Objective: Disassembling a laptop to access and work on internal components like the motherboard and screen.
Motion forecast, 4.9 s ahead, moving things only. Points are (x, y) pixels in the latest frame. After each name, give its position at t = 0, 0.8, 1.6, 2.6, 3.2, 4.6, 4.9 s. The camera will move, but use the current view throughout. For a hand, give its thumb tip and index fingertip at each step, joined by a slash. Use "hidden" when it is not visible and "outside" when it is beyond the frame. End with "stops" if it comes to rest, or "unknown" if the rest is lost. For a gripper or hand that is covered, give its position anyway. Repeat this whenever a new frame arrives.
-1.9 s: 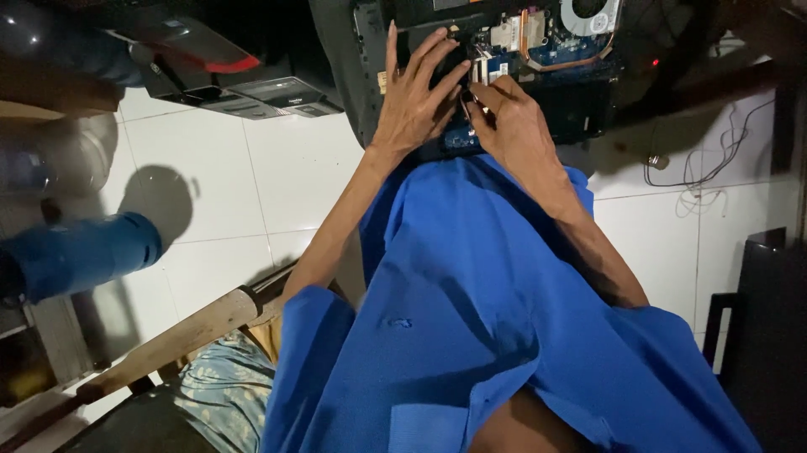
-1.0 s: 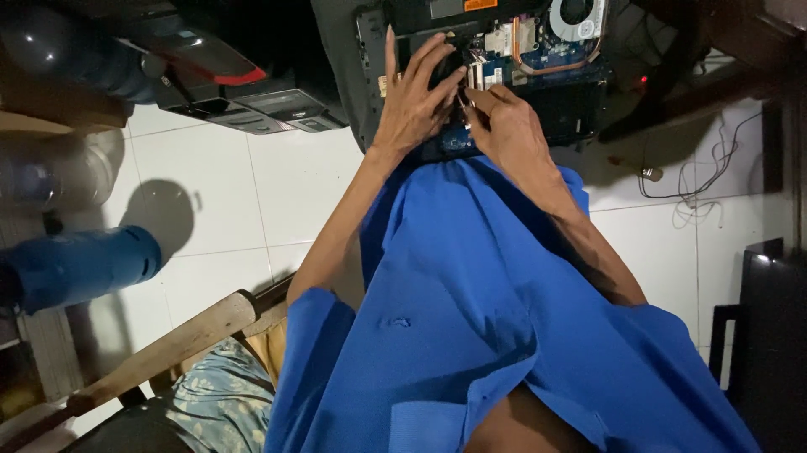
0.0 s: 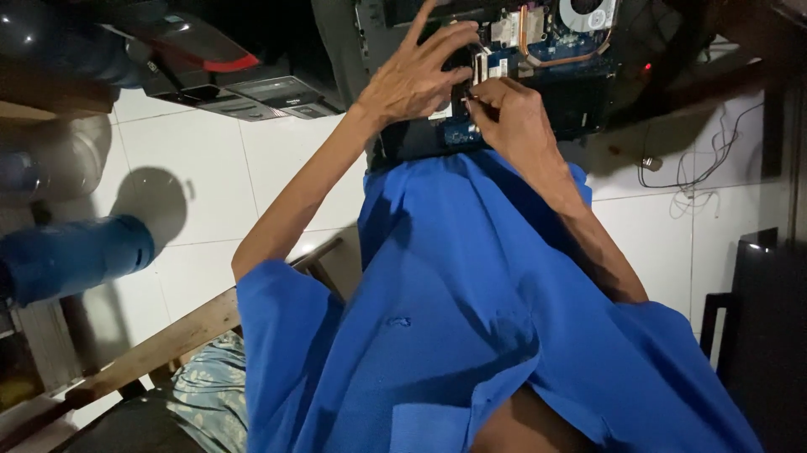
thin laptop antenna wire: (468, 101) (474, 101) (468, 106) (463, 113) (459, 120) (463, 77) (457, 72)
left hand: (450, 77)/(467, 70) (457, 103)/(486, 87) (445, 106)/(473, 90) (447, 106)/(447, 112) (450, 127)/(458, 124) (443, 118)/(448, 99) (435, 113)/(460, 91)
right hand: (472, 108)/(474, 99) (483, 110)/(480, 103) (481, 115)/(474, 104) (481, 115)/(478, 108) (482, 128)/(485, 117) (478, 68)/(474, 56) (477, 56)/(476, 44)

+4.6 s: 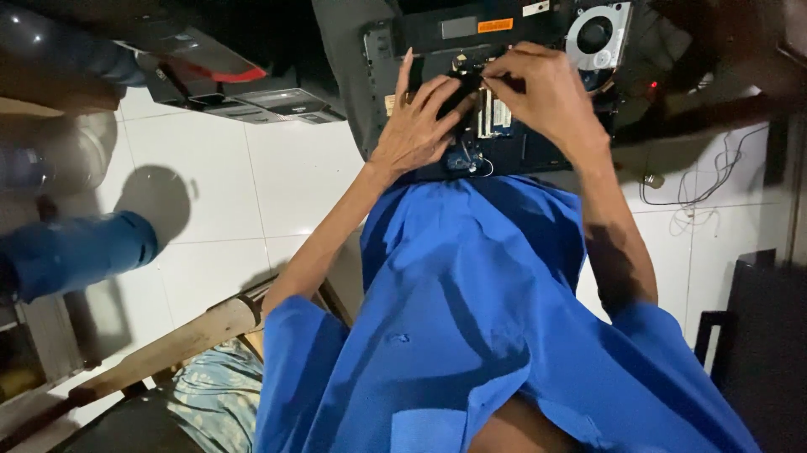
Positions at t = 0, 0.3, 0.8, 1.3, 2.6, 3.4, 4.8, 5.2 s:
thin laptop antenna wire: (477, 91) (471, 85) (474, 79) (480, 75) (482, 72) (481, 71) stops
left hand: (453, 128)/(459, 109) (445, 122)/(472, 103) (449, 118)/(464, 95) (452, 89)/(462, 63) (456, 75)/(451, 76) (455, 75)/(447, 76) (456, 71)/(453, 70) (455, 67)/(454, 60)
right hand: (492, 82)/(489, 70) (492, 70)/(491, 58) (491, 74)/(490, 59) (489, 72)/(492, 54) (490, 64)/(506, 71) (490, 68)/(499, 72) (485, 68)/(495, 73) (479, 62)/(490, 67)

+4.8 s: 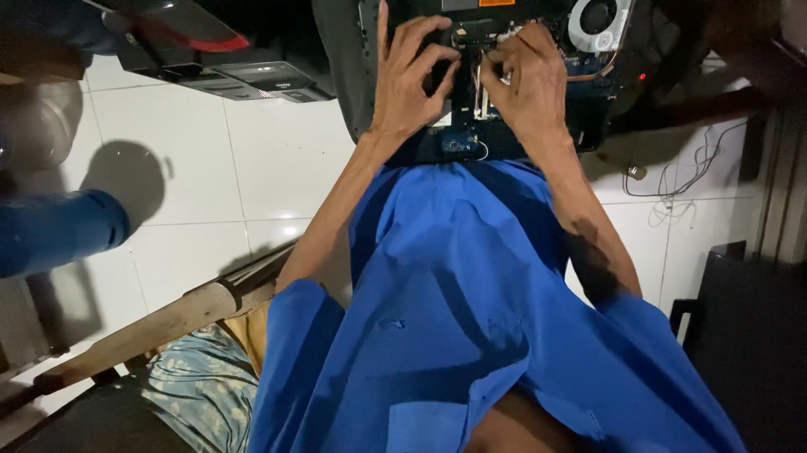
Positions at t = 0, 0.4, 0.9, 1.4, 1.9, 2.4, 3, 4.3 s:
right hand: (487, 59)/(497, 65) (481, 53)/(493, 58) (484, 57)/(496, 55) (477, 50)/(493, 48) (491, 57)/(494, 48) (489, 53)/(495, 47) (491, 54)/(496, 58) (483, 65)/(490, 57)

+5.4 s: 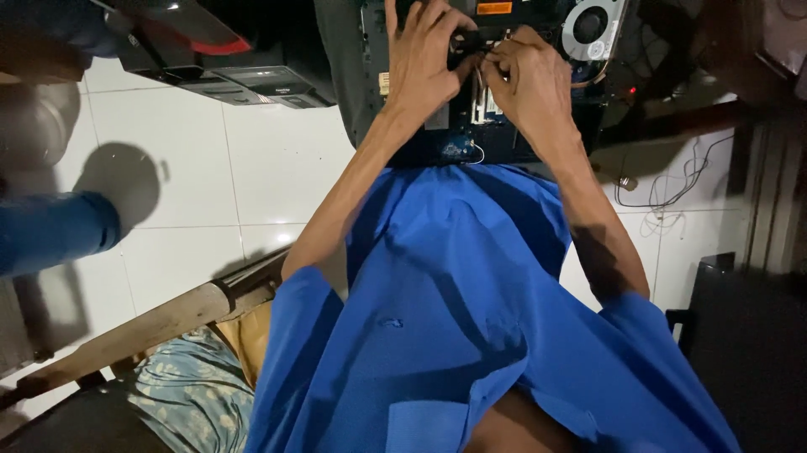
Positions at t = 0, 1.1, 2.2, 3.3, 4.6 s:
thin laptop antenna wire: (480, 63) (480, 72) (476, 75) (501, 74) (501, 63)
left hand: (473, 53)/(471, 32) (471, 57)/(473, 29) (455, 86)/(457, 80) (441, 79)/(447, 70) (456, 51)/(463, 45)
right hand: (491, 63)/(498, 65) (493, 68)/(495, 60) (491, 66)/(496, 63) (509, 74)/(511, 65) (507, 63)/(506, 45)

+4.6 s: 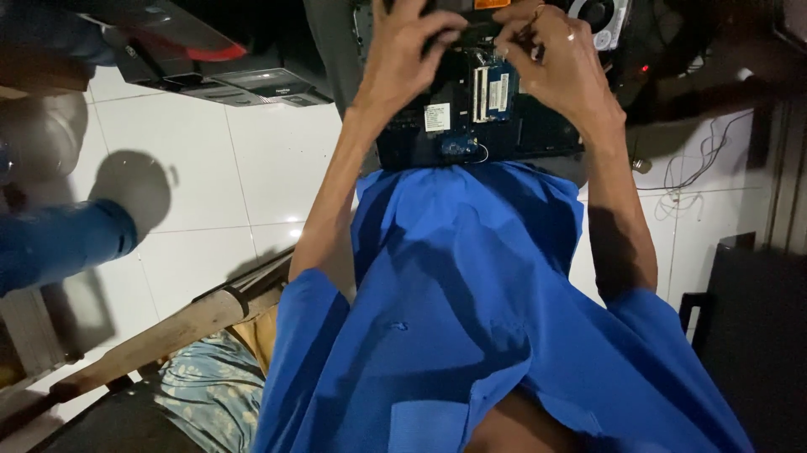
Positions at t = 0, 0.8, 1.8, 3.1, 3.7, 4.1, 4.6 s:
thin laptop antenna wire: (499, 45) (489, 45) (483, 51) (485, 50) (476, 57) (469, 67) (465, 73)
left hand: (451, 34)/(458, 28) (470, 59)/(467, 54) (475, 51)/(478, 38) (469, 61)/(473, 54) (469, 61)/(472, 39) stops
right hand: (506, 45)/(504, 26) (497, 38)/(504, 38) (524, 18)/(520, 5) (505, 38)/(496, 31) (488, 55)/(491, 54) (494, 52)/(490, 51) (488, 51)/(489, 47)

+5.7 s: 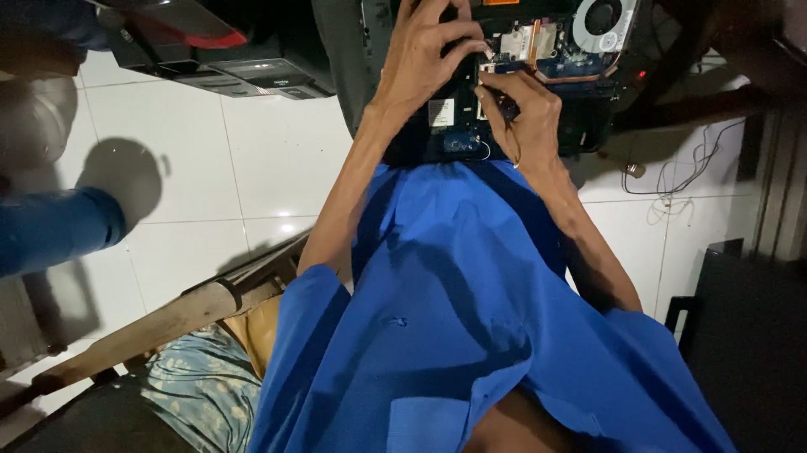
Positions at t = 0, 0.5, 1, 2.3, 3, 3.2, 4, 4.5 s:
left hand: (483, 42)/(478, 39) (462, 67)/(467, 62) (444, 52)/(444, 47) (462, 61)/(473, 47) (457, 57)/(477, 45) (453, 55)/(476, 44) (456, 64)/(477, 58) (455, 64)/(478, 54)
right hand: (482, 91)/(483, 76) (483, 98)/(485, 74) (504, 97)/(484, 78) (484, 69)/(486, 55) (490, 78)/(486, 58) (491, 79)/(489, 65) (484, 85)/(485, 74) (484, 85)/(485, 72)

